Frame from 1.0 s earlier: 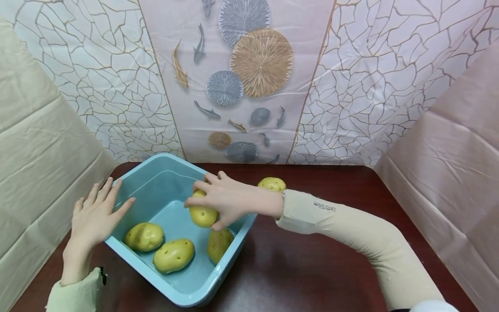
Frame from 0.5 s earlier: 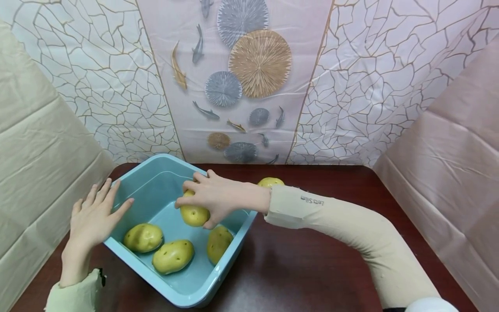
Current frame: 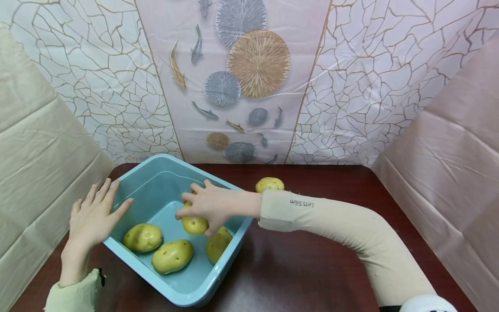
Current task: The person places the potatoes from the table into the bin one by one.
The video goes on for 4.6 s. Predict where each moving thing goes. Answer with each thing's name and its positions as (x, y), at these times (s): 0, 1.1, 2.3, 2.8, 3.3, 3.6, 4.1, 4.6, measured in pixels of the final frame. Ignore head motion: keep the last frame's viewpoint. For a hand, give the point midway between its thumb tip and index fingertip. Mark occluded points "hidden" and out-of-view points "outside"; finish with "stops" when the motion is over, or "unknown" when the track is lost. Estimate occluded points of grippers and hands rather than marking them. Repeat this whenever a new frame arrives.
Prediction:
smooth yellow potato: (195, 218) (168, 225) stops
right hand: (197, 227) (198, 218) (208, 209) (213, 205) (220, 204) (225, 204) (233, 203) (240, 203)

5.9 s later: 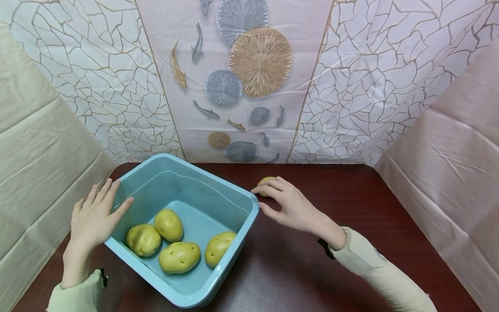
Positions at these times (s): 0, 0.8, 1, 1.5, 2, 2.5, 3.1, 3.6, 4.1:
right hand: (261, 198) (270, 195) (272, 194) (274, 194) (273, 195) (272, 193) (270, 191) stops

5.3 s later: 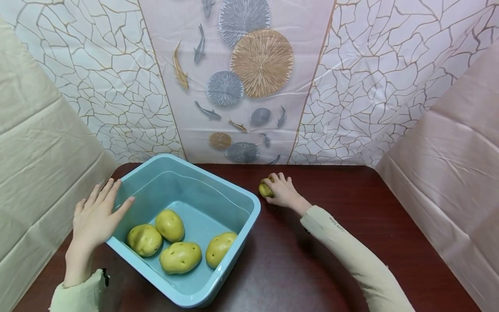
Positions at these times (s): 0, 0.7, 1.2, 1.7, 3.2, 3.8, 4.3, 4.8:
oval yellow potato with eyes: (271, 188) (270, 188) (269, 188) (269, 188) (272, 191) (276, 195) (277, 197) (278, 199)
right hand: (268, 189) (267, 188) (266, 188) (268, 188) (272, 192) (275, 196) (277, 199) (277, 200)

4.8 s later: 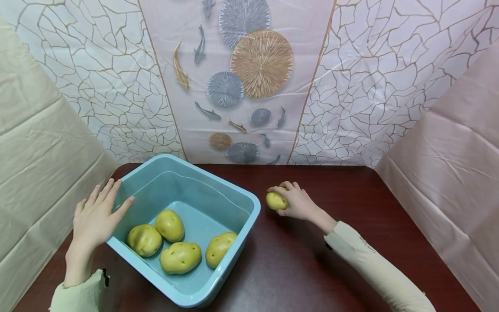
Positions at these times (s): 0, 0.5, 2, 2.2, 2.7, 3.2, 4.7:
oval yellow potato with eyes: (278, 199) (280, 199) (284, 198) (283, 198) (280, 199) (274, 199) (248, 201)
right hand: (277, 200) (279, 200) (282, 200) (281, 202) (277, 203) (269, 203) (245, 207)

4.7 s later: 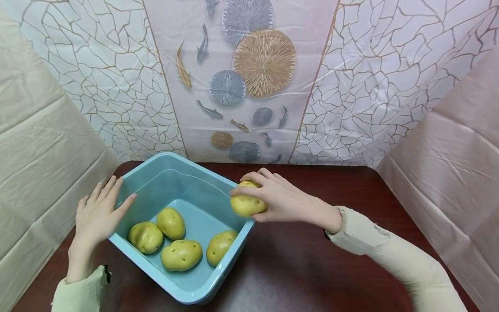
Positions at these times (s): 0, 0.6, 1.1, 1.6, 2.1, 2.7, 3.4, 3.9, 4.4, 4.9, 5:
oval yellow potato with eyes: (249, 199) (241, 198) (236, 196) (228, 197) (223, 200) (215, 198) (210, 204) (205, 206) stops
right hand: (247, 206) (239, 204) (235, 202) (228, 203) (224, 206) (216, 203) (212, 210) (206, 212) stops

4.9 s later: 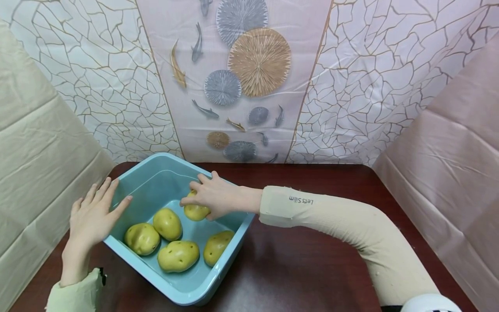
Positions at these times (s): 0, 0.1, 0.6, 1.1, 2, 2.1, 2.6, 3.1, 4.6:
oval yellow potato with eyes: (197, 206) (198, 206) (195, 215) (199, 232) stops
right hand: (200, 212) (200, 211) (200, 206) (205, 205) (212, 209) (212, 210) (215, 209) (221, 214) (247, 225)

